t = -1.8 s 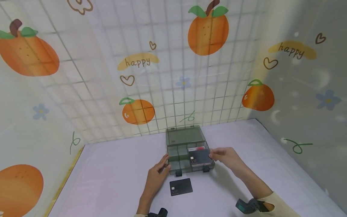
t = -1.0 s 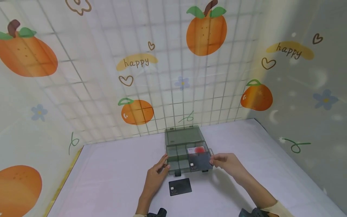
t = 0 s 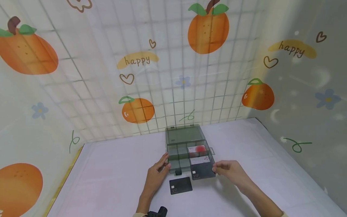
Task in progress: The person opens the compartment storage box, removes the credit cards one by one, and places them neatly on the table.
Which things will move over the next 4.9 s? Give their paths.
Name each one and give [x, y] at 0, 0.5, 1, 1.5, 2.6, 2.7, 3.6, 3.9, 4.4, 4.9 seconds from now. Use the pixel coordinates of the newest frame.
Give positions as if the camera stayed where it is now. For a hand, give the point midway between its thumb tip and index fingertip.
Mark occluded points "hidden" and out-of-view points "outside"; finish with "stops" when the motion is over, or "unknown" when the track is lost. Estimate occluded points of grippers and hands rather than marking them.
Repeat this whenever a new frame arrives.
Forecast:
black credit card: [203, 171] [202, 175] [202, 179] stops
left hand: [168, 159] [168, 159] [168, 159] [168, 159] [168, 159] [168, 159] [181, 162] [192, 162] [194, 159] [191, 157]
right hand: [211, 167] [210, 171] [210, 175] [208, 177] [213, 154] [212, 152] [209, 155] stops

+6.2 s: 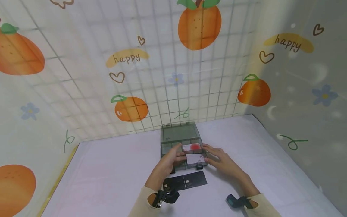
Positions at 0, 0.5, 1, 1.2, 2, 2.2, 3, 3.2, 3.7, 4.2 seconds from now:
pale pink floral card: [195, 159] [198, 156] [195, 156] [192, 156] [185, 167] [183, 171] [176, 190] [175, 193] [175, 198] [175, 199]
left hand: [180, 146] [192, 153] [186, 152] [183, 153] [173, 164] [171, 169] [164, 188] [164, 191] [164, 197] [163, 200]

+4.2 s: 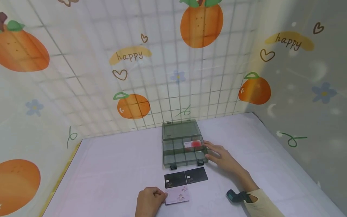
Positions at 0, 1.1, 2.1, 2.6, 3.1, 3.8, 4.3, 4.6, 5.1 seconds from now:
white card with red circles: [192, 144] [192, 144] [192, 144] [193, 143] [193, 143] [195, 141] [193, 139] [192, 137] [192, 136]
left hand: [164, 195] [172, 149] [184, 143] [186, 142] [185, 140] [188, 140] [185, 137] [183, 137] [182, 136]

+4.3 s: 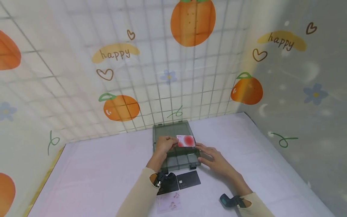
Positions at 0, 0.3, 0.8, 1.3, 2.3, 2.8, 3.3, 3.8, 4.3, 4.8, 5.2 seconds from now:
white card with red circles: [185, 141] [184, 140] [184, 139] [183, 141] [186, 153] [186, 160] [188, 168] [188, 174] [188, 178] [190, 183] [189, 185]
left hand: [177, 140] [175, 139] [174, 139] [173, 142] [173, 154] [174, 161] [175, 168] [175, 174] [175, 178] [177, 183] [177, 185]

